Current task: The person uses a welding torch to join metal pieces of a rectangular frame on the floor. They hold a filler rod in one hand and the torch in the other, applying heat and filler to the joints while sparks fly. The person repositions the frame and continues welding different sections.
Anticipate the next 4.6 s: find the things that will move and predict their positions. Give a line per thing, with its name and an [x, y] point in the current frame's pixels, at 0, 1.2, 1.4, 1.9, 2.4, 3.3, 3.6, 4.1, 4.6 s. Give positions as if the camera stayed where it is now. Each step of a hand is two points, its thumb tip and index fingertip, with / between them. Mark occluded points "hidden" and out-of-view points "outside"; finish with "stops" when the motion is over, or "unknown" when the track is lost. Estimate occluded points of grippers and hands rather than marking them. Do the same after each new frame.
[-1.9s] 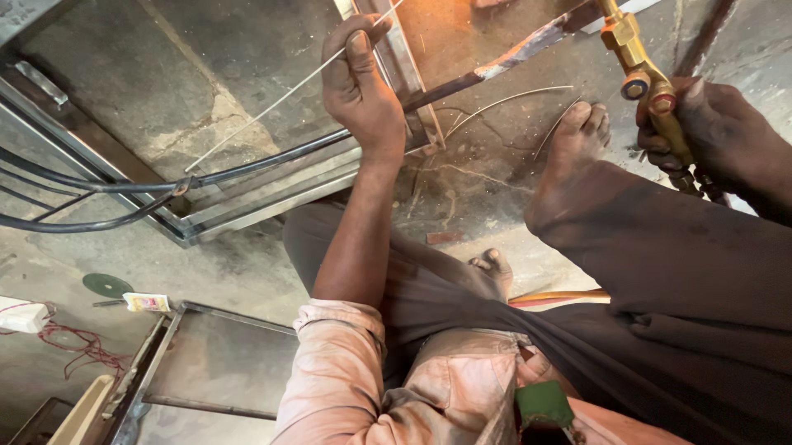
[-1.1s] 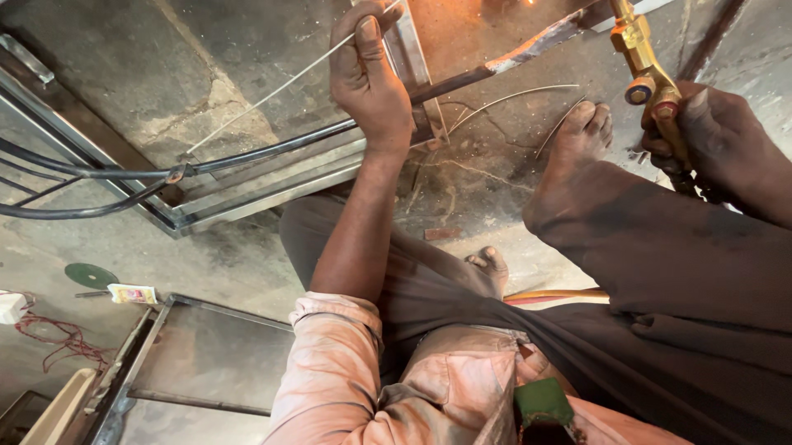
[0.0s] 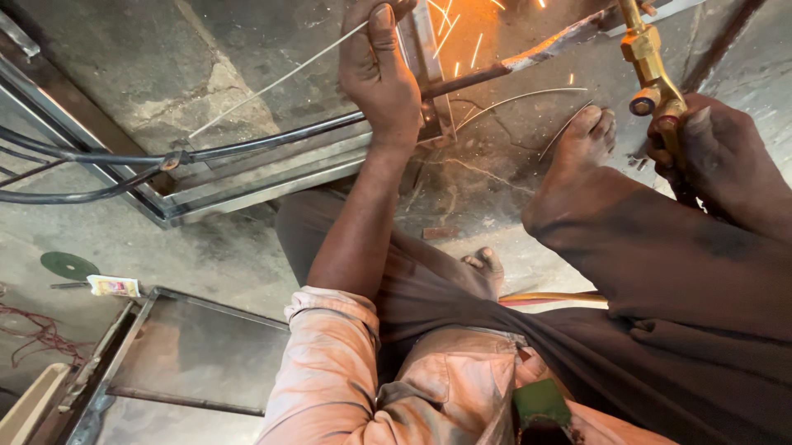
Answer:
brass gas welding torch: [653, 79] [647, 87] [632, 95] [634, 99] [635, 94] [625, 92] [625, 92] [623, 90] [631, 91]
thin metal filler rod: [295, 70] [269, 96] [269, 93] [292, 79] [323, 73] [327, 69] stops
left hand: [381, 16]/outside [348, 33]/[352, 14] [356, 28]/[358, 12] [383, 25]/[385, 21] [399, 26]/[397, 29] [404, 29]/[402, 29] [405, 26]/[402, 31] stops
right hand: [687, 107]/[650, 128] [685, 133]/[639, 130] [641, 134]/[624, 138] [639, 137]/[627, 142] [623, 126]/[630, 141] [615, 132]/[621, 137] [615, 131]/[623, 140] [611, 133]/[622, 139] [623, 137]/[638, 141]

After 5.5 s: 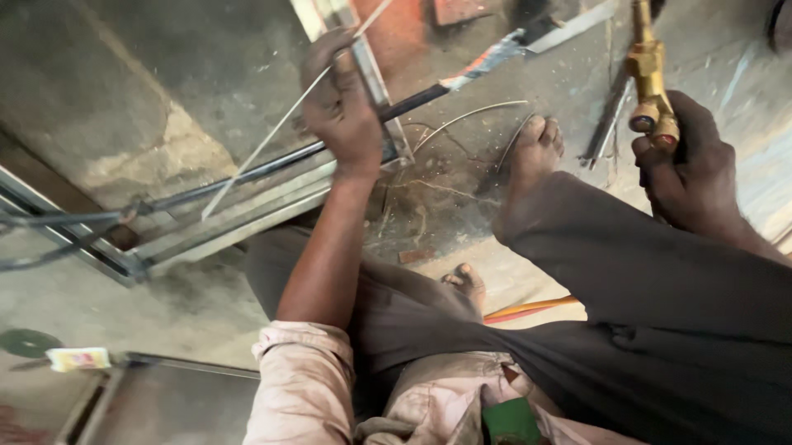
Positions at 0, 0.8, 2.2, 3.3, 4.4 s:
brass gas welding torch: [651, 91] [633, 75] [589, 63] [601, 41] [555, 64]
thin metal filler rod: [297, 104] [256, 180] [189, 75] stops
left hand: [345, 58]/[348, 36] [262, 153]/[256, 128] [244, 83]/[147, 30] stops
right hand: [642, 140]/[661, 108] [641, 142]/[644, 90] [605, 121]/[600, 66] [608, 106]/[609, 40] [568, 125]/[554, 73]

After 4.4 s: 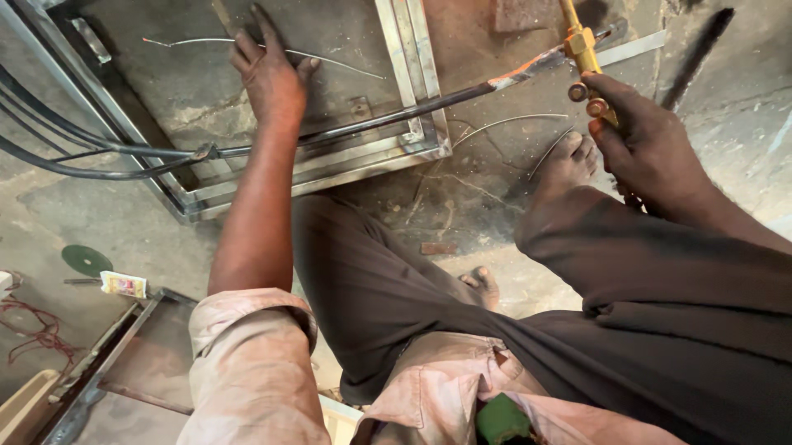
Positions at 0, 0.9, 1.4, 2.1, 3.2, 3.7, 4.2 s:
brass gas welding torch: [590, 72] [585, 71] [581, 71] stops
right hand: [595, 129]/[588, 81] [589, 126]/[579, 80] [588, 126]/[578, 81] [583, 123]/[573, 77] [577, 122]/[570, 74] [586, 127]/[580, 76] [585, 122]/[575, 76]

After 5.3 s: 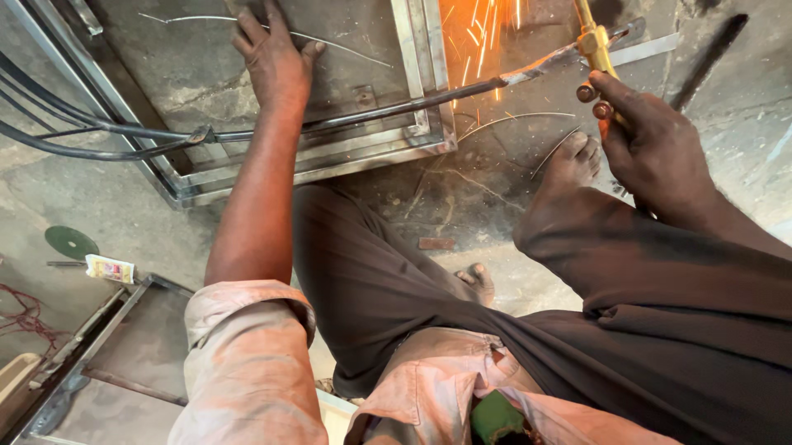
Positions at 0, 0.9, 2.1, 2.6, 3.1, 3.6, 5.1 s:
brass gas welding torch: [601, 69] [596, 68] [609, 62] [611, 59] [612, 54] [607, 57] [686, 79]
left hand: [320, 49]/outside [320, 47]/outside [321, 48]/[264, 0] [321, 50]/outside [321, 49]/outside stops
right hand: [605, 121]/[597, 73] [599, 122]/[590, 72] [610, 117]/[608, 74] [615, 116]/[612, 72] [617, 114]/[614, 69] [609, 113]/[608, 69] [670, 136]/[691, 97]

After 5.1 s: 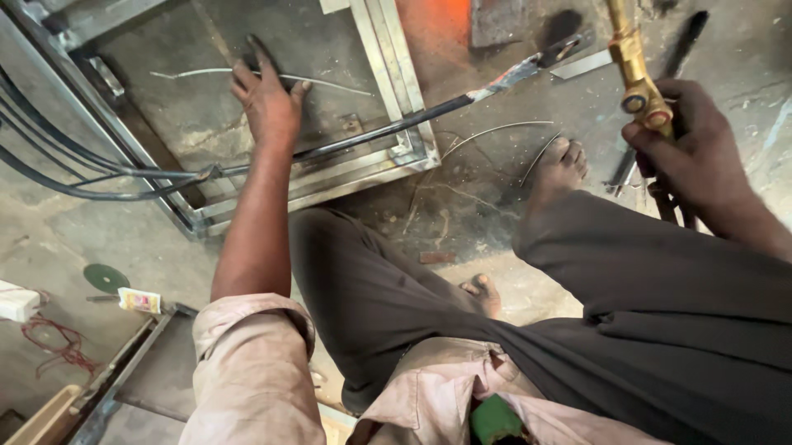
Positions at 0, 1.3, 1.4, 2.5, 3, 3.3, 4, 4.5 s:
brass gas welding torch: [636, 79] [636, 115] [633, 115] [681, 86] [670, 104] [680, 110] [680, 107] [639, 116]
thin metal filler rod: [264, 74] [266, 75] [265, 77] [356, 146] [357, 201] [345, 164] [341, 158] [357, 160]
left hand: [307, 88]/[246, 41] [305, 89]/[245, 39] [304, 91]/[246, 40] [377, 121]/[385, 102] [359, 178]/[360, 151] [353, 151]/[344, 132] [340, 142]/[329, 122] [348, 139]/[337, 122]
right hand: [628, 133]/[646, 95] [632, 169]/[637, 143] [630, 173]/[640, 141] [674, 157]/[696, 107] [657, 158]/[679, 126] [676, 166]/[690, 132] [676, 154]/[697, 122] [638, 169]/[642, 150]

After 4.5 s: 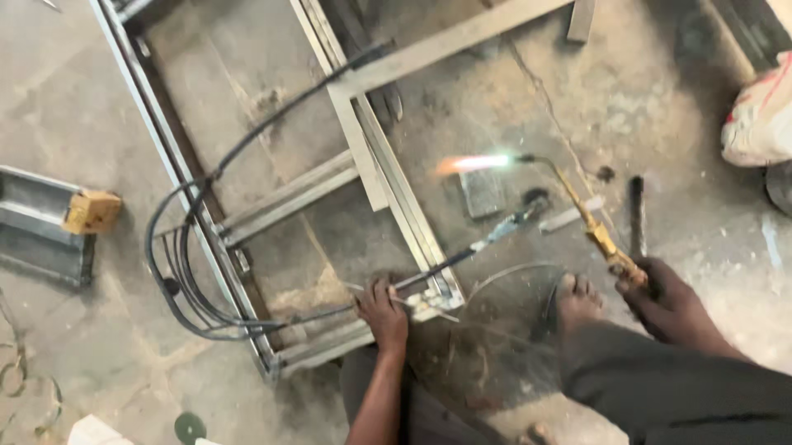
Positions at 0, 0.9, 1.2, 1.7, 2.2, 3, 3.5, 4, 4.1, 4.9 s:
brass gas welding torch: [609, 248] [620, 247] [638, 251] [620, 251] [598, 245] [676, 243] [673, 255] [639, 254] [626, 244] [538, 227]
thin metal filler rod: [396, 298] [397, 299] [389, 299] [393, 299] [393, 298] [376, 267] [383, 252] stops
flat silver metal strip: [570, 215] [570, 215] [570, 215] [570, 215] [570, 215] [570, 215] [589, 207] [572, 217] [569, 220] [542, 237]
left hand: [393, 288]/[385, 276] [395, 288]/[384, 278] [394, 288]/[387, 276] [401, 284]/[391, 273] [401, 284]/[392, 274] [381, 270]/[370, 247] [590, 244]/[584, 212] [583, 251]/[585, 243] [586, 261]/[589, 246] [540, 355]/[546, 337]
right hand: [624, 288]/[627, 275] [630, 284]/[630, 274] [645, 285]/[646, 267] [624, 279]/[627, 262] [601, 274]/[606, 256] [675, 275]/[680, 257] [675, 290]/[679, 268] [646, 288]/[651, 266] [638, 281]/[643, 244] [559, 264]/[547, 235]

